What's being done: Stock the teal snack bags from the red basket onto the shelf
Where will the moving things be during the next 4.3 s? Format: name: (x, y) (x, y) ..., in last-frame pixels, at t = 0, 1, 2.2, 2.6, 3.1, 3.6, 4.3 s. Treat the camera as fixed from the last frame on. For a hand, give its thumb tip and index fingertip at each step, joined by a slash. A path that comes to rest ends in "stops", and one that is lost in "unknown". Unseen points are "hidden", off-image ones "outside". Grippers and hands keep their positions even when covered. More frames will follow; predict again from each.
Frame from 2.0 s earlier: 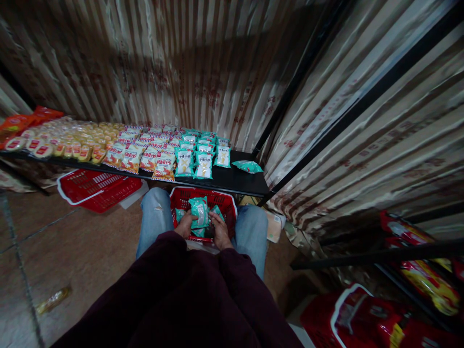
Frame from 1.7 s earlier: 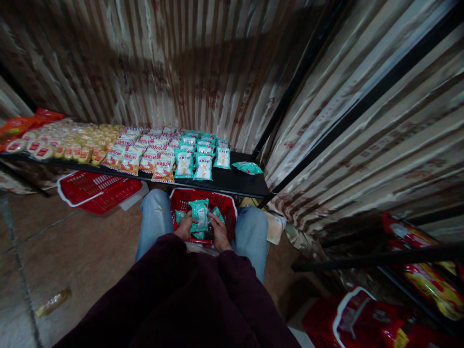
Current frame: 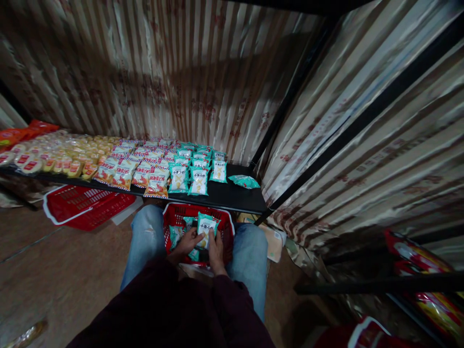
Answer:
teal snack bag: (207, 230) (222, 201) (224, 179) (223, 177) (221, 177) stops
left hand: (207, 236)/(204, 233) (220, 205)/(217, 199) (222, 181)/(216, 174) (222, 177)/(214, 172) (220, 173)/(214, 170) stops

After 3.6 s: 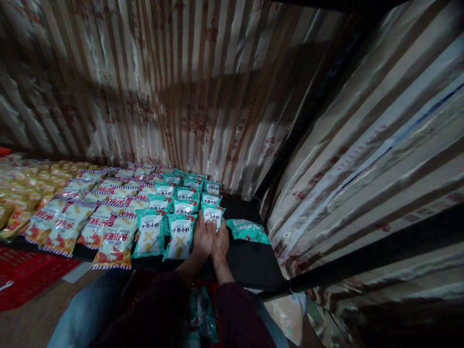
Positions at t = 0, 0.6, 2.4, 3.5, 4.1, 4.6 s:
left hand: (211, 221)/(206, 211) (210, 218)/(203, 209) (213, 218)/(207, 206) (187, 238)/(186, 220) (189, 227)/(188, 211) (198, 198)/(198, 189)
right hand: (214, 221)/(219, 219) (214, 219)/(219, 216) (219, 191)/(214, 195) (207, 219)/(207, 210) (203, 206)/(204, 197) (204, 185)/(201, 184)

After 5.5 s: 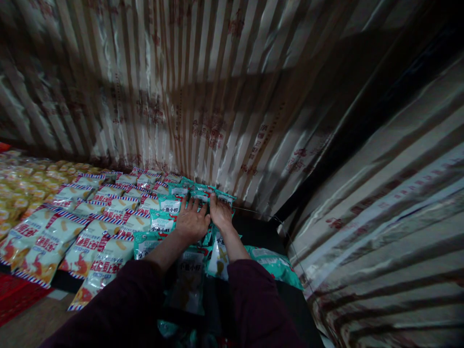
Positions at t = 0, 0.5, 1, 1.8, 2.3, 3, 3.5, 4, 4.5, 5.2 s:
teal snack bag: (219, 257) (219, 257) (219, 257) (219, 257) (219, 257) (219, 257) (219, 257) (223, 249) (219, 243) (219, 245)
left hand: (209, 216)/(206, 205) (209, 219)/(206, 207) (205, 313)/(219, 287) (176, 316)/(182, 297) (177, 314)/(182, 296) (181, 323)/(181, 299) outside/(213, 321) (226, 278)/(221, 257) (222, 274)/(218, 253) (227, 309)/(226, 281)
right hand: (213, 194)/(207, 201) (221, 201)/(214, 207) (224, 271)/(218, 254) (192, 289)/(201, 264) (190, 286)/(198, 262) (189, 294)/(198, 268) (225, 300)/(228, 273) (226, 271)/(232, 252) (220, 264)/(227, 247) (226, 290)/(231, 265)

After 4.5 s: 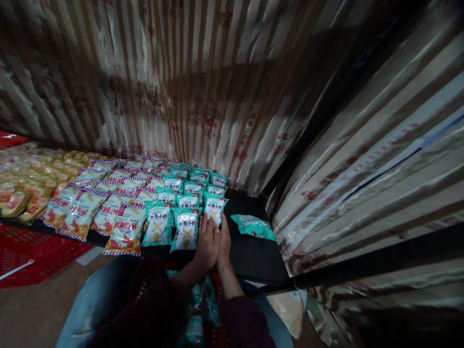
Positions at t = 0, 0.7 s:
left hand: (216, 231)/(213, 218) (218, 249)/(218, 235)
right hand: (215, 225)/(221, 215) (219, 243)/(223, 227)

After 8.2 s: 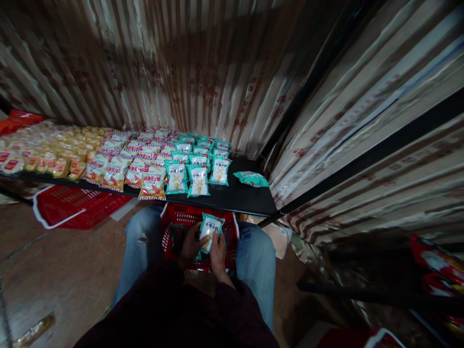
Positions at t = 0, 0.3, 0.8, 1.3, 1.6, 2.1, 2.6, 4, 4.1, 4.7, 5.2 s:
teal snack bag: (210, 232) (213, 230) (220, 219) (226, 204) (227, 194) (226, 187) (222, 184) stops
left hand: (209, 237)/(203, 225) (207, 235)/(205, 224) (210, 223)/(209, 212) (216, 212)/(215, 202) (219, 203)/(217, 195) (220, 201)/(221, 189) (219, 200)/(220, 187) (221, 191)/(226, 175) (222, 190)/(226, 174) stops
right hand: (217, 232)/(213, 233) (221, 233)/(217, 233) (226, 222)/(224, 220) (235, 204)/(234, 203) (236, 194)/(237, 193) (235, 185)/(236, 184) (230, 183)/(231, 181) (237, 174)/(232, 170) (241, 170)/(233, 168) (238, 162)/(227, 163) (241, 162)/(231, 161)

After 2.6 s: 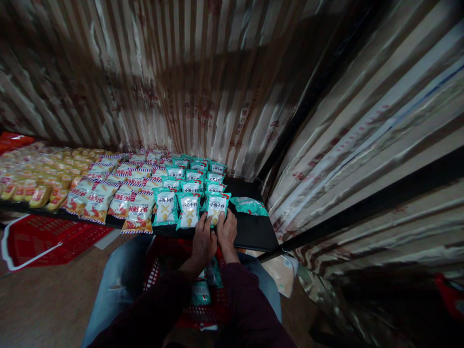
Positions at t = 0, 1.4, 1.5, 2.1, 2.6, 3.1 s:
left hand: (211, 233)/(213, 217) (214, 223)/(218, 206) (214, 222)/(218, 205) (215, 218)/(218, 201) stops
right hand: (224, 213)/(225, 209) (231, 202)/(226, 196) (235, 198)/(227, 193) (231, 189)/(221, 187) (235, 188)/(225, 185) (236, 188)/(226, 184)

